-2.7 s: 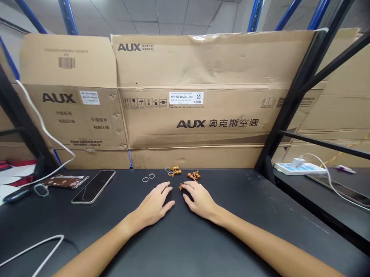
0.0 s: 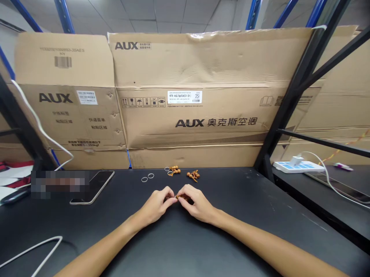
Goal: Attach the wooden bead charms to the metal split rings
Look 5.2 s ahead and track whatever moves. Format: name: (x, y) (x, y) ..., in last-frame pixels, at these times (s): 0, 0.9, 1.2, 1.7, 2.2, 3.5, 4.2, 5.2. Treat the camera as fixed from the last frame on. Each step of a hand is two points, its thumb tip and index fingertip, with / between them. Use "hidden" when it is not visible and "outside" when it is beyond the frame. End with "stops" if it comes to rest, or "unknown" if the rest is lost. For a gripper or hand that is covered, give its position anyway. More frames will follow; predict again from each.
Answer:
metal split ring: (151, 175) (151, 175) (151, 175) (151, 175) (151, 175) (151, 175) (151, 175) (170, 193)
wooden bead charm: (179, 197) (181, 197) (181, 197) (180, 197) hidden (163, 169) stops
left hand: (176, 198)/(174, 201) (177, 201)/(175, 208) (177, 200)/(176, 208) (177, 202)/(176, 210) (176, 199)/(173, 207) (171, 202)/(172, 188) (169, 197)/(167, 186) (169, 197)/(173, 192)

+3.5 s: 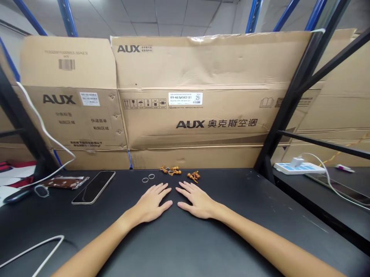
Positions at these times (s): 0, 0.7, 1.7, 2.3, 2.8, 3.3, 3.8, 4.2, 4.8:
metal split ring: (151, 176) (151, 176) (170, 193) (172, 199) (171, 196) (171, 197) (173, 197) stops
wooden bead charm: (192, 177) (192, 177) (189, 177) (184, 185) (181, 193) (181, 194) (180, 197) stops
left hand: (171, 202)/(172, 189) (169, 198)/(168, 187) (170, 197)/(174, 192) (172, 200)/(174, 197) (172, 198)/(173, 195) (172, 195)/(173, 195) (174, 196)/(174, 196) (175, 199)/(176, 200) (176, 201)/(178, 199)

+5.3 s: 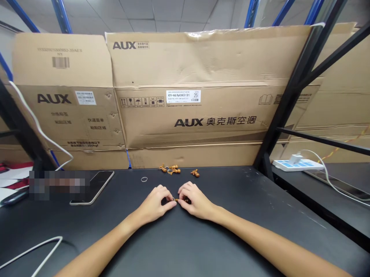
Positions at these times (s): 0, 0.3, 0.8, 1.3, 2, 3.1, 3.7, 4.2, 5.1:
metal split ring: (173, 200) (174, 199) (174, 199) (173, 200) (175, 201) (173, 178) stops
metal split ring: (144, 179) (144, 179) (144, 179) (144, 179) (144, 179) (144, 179) (144, 179) (144, 179) (171, 193)
wooden bead charm: (182, 200) (182, 199) (181, 198) (180, 199) (182, 197) (175, 173) stops
wooden bead charm: (195, 173) (195, 173) (195, 173) (195, 173) (195, 173) (195, 173) (195, 173) (195, 173) (181, 192)
left hand: (175, 202)/(173, 205) (172, 199)/(172, 203) (173, 202)/(172, 204) (173, 202)/(172, 203) (172, 202)/(173, 207) (173, 202)/(174, 193) (168, 200)/(169, 187) (168, 199)/(169, 187) (168, 196)/(176, 195)
right hand: (180, 200)/(183, 203) (182, 198)/(183, 200) (183, 196)/(182, 198) (180, 199)/(182, 201) (182, 195)/(183, 197) (180, 198)/(178, 188) (180, 199)/(178, 185) (181, 199)/(179, 185) (186, 195)/(185, 196)

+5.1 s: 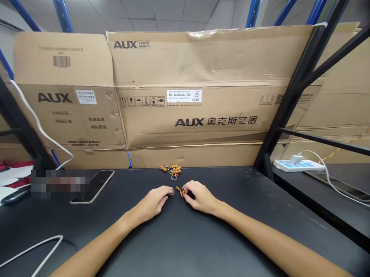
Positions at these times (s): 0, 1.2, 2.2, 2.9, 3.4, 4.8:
wooden bead charm: (182, 192) (182, 194) (178, 197) (178, 198) stops
left hand: (168, 196)/(176, 194) (168, 196)/(169, 201) (172, 193)/(171, 201) stops
right hand: (186, 195)/(185, 195) (183, 196)/(181, 195) (180, 200)/(177, 199) (181, 200)/(176, 197) (181, 201)/(174, 196) (181, 200)/(170, 192)

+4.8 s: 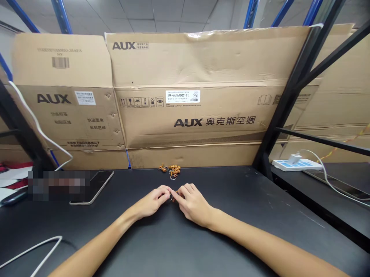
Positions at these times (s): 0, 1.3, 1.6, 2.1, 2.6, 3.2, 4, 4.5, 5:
metal split ring: (171, 196) (172, 202) (170, 200) (170, 201) (173, 204) (172, 201) (171, 199) (167, 179) (167, 179)
wooden bead charm: (174, 198) (177, 199) (177, 200) (177, 200) (177, 199) (176, 200) (178, 194) (173, 179) (173, 179)
left hand: (172, 194)/(171, 202) (171, 199)/(174, 201) (169, 196)/(168, 200) (170, 197)/(170, 201) (172, 200)/(172, 202) (170, 198)/(173, 198) (170, 195)/(167, 199) (170, 199)/(171, 189) unknown
right hand: (180, 200)/(169, 192) (178, 198)/(175, 199) (177, 201)/(175, 201) (177, 200)/(174, 202) (178, 197)/(174, 198) (178, 199)/(174, 200) (180, 194)/(177, 189) (179, 203)/(175, 189) (183, 195)/(183, 180)

